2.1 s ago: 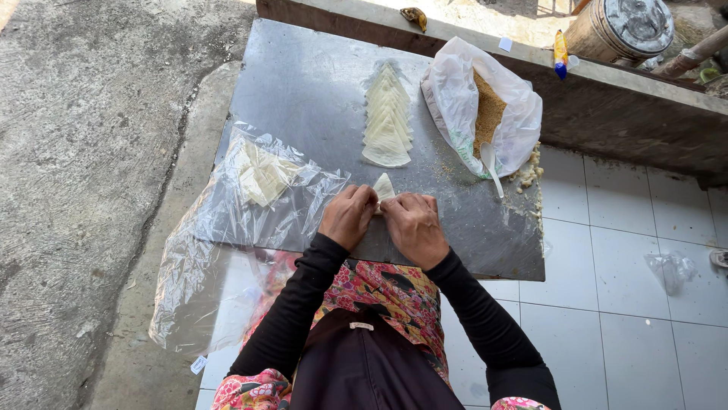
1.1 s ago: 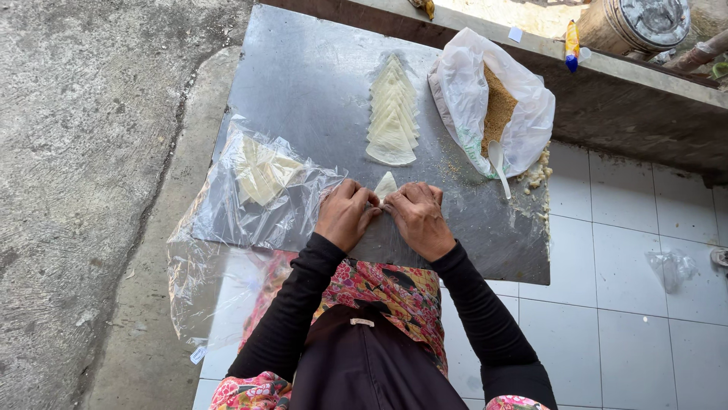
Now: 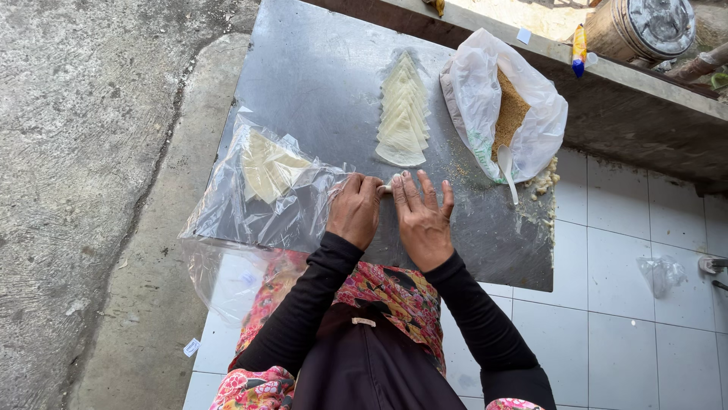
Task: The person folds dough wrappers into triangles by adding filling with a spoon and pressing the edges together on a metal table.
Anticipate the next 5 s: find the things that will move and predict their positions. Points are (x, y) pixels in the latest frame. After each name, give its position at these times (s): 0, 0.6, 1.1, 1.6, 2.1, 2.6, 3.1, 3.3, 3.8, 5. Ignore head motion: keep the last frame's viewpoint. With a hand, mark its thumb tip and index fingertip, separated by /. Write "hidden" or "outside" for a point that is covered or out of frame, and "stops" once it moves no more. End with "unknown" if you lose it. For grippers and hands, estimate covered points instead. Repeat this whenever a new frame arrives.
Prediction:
triangular dough wrapper: (387, 189) (392, 177) (394, 187) (407, 212) hidden hidden hidden hidden hidden hidden
triangular dough wrapper: hidden hidden hidden hidden (399, 140) (402, 149) (395, 195) stops
white plastic spoon: (507, 171) (507, 171) (507, 171) (507, 171) (507, 171) (507, 171) (506, 163) (511, 151) (509, 149) (408, 200)
left hand: (382, 189)/(378, 184) (378, 190)/(376, 183) (388, 193)/(382, 173) (401, 208)/(390, 200) (384, 149)/(370, 133) (385, 152)/(376, 150) (374, 193)/(368, 191) (377, 195)/(369, 192) (377, 196)/(372, 192) (354, 242)/(354, 236)
right hand: (404, 206)/(396, 179) (417, 182)/(399, 150) (404, 184)/(395, 177) (412, 216)/(406, 203) (386, 283)/(389, 261) (440, 287)/(436, 266) (506, 184)/(516, 173) (515, 165)/(523, 161) (513, 158)/(519, 157) (431, 215)/(424, 206)

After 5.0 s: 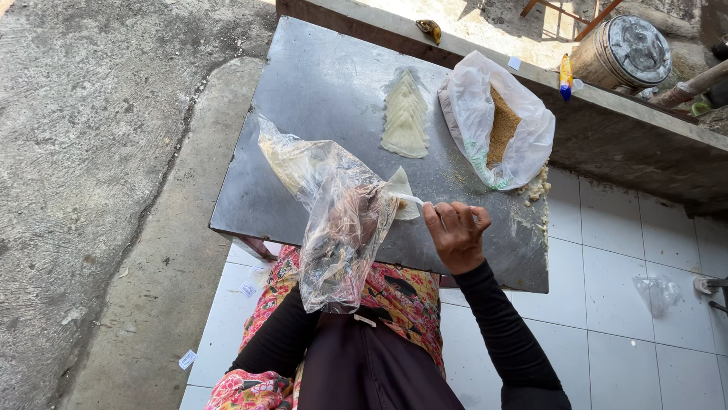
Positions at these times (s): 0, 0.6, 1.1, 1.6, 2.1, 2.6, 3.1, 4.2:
white plastic spoon: (412, 199) (521, 183) (508, 190) stops
left hand: (359, 244)/(359, 239) (360, 243)/(360, 234) (360, 244)/(361, 230) (368, 243)/(370, 225) (362, 235)/(367, 214) (365, 225)/(376, 205) (366, 216)/(380, 194) (369, 213)/(377, 187)
right hand: (432, 217)/(426, 207) (532, 196)/(534, 190) (419, 218)/(418, 206) (403, 212)/(405, 201) (402, 224)/(400, 209) (406, 215)/(401, 207) (406, 203)/(407, 195) (402, 205)/(404, 192)

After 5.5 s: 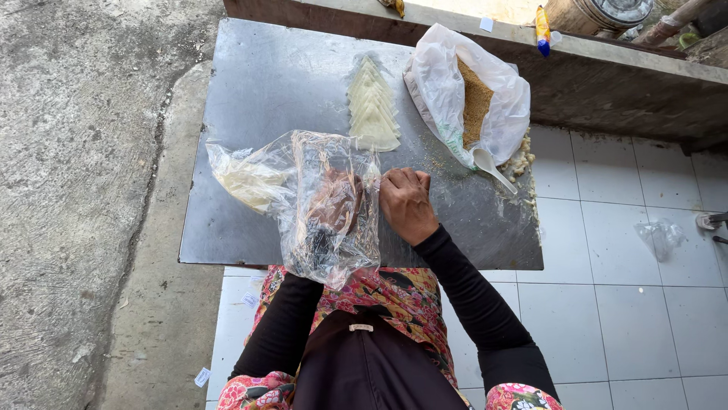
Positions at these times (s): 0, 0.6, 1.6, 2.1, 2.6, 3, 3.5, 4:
clear plastic bag of wrappers: (307, 196) (307, 196) (307, 196) (307, 196) (307, 196) (307, 196) (254, 233) (265, 214)
left hand: (355, 211)/(352, 181) (350, 224)/(343, 194) (351, 221)/(339, 191) (350, 221)/(336, 191) (348, 219)/(333, 190) (348, 219)/(331, 190) (297, 203)/(348, 174) (172, 244)/(150, 233)
right hand: (383, 191)/(383, 187) (394, 183)/(381, 149) (382, 178)/(382, 153) (383, 172)/(381, 167) (388, 172)/(381, 162) (378, 195)/(378, 186) (369, 292)/(368, 294) (356, 302)/(347, 292)

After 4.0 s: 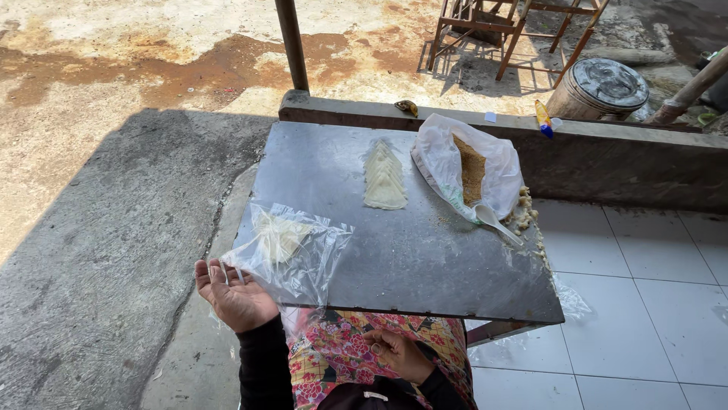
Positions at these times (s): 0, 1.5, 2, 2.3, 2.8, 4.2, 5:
triangular dough wrapper: (386, 192) (386, 192) (381, 193) (382, 209) (379, 212) (369, 208) (372, 207)
white plastic spoon: (495, 223) (488, 220) (478, 171) (474, 174) (473, 176) (384, 207) (464, 191)
clear plastic bag of wrappers: (287, 253) (262, 264) stops
left hand: (213, 270)/(197, 264) (370, 205)/(362, 205) (363, 201)/(360, 200) (363, 215)/(362, 213) (364, 210)/(359, 209) (358, 201)/(357, 205) (365, 216)/(364, 209)
right hand: (373, 346)/(365, 338) (489, 226)/(498, 221) (487, 172)/(488, 163) (483, 176)/(484, 170) (480, 177)/(483, 174) (396, 212)/(390, 206) (419, 215)/(419, 206)

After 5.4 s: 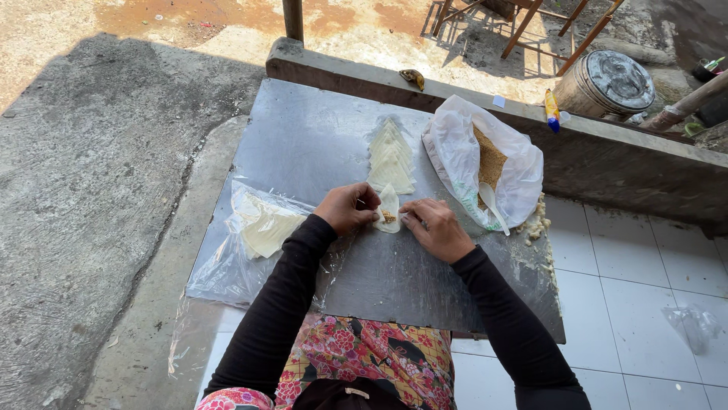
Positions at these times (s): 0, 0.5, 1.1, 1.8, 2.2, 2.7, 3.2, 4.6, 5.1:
left hand: (377, 214)/(375, 203) (379, 217)/(377, 206) (382, 229)/(379, 214) (381, 213)/(380, 208) (382, 207)/(379, 200) (382, 214)/(378, 207) (382, 205)/(375, 200) (379, 201)/(376, 197) (385, 212)/(381, 203)
right hand: (404, 218)/(403, 210) (397, 220)/(397, 209) (396, 227)/(391, 217) (398, 216)/(394, 209) (396, 210)/(395, 202) (391, 216)/(390, 210) (392, 210)/(391, 204) (391, 205)/(392, 198) (405, 220)/(395, 199)

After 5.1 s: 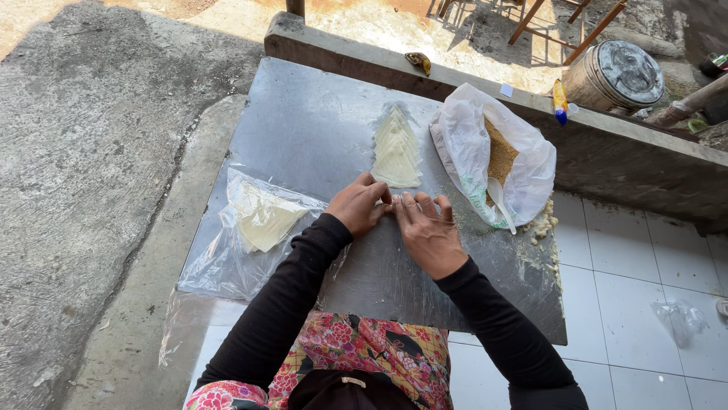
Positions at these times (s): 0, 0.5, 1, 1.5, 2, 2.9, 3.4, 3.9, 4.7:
triangular dough wrapper: (394, 200) (396, 198) (394, 194) (408, 221) hidden hidden hidden hidden hidden
triangular dough wrapper: hidden hidden hidden (399, 173) (399, 173) (397, 200) (397, 210) stops
white plastic spoon: (498, 199) (498, 199) (498, 199) (498, 199) (498, 199) (501, 207) (503, 189) (481, 198) (440, 213)
left hand: (387, 208)/(383, 198) (382, 198)/(384, 197) (383, 196)/(381, 190) (376, 181)/(373, 172) (379, 191)/(378, 183) (377, 201)/(380, 198) (383, 205)/(378, 199) (382, 209)/(379, 205) (379, 199)/(376, 199)
right hand: (408, 218)/(398, 195) (415, 209)/(399, 196) (396, 204)/(395, 191) (412, 226)/(412, 220) (381, 335)/(382, 331) (505, 233)/(509, 226) (510, 203)/(516, 201) (501, 172)/(503, 173) (450, 224)/(448, 219)

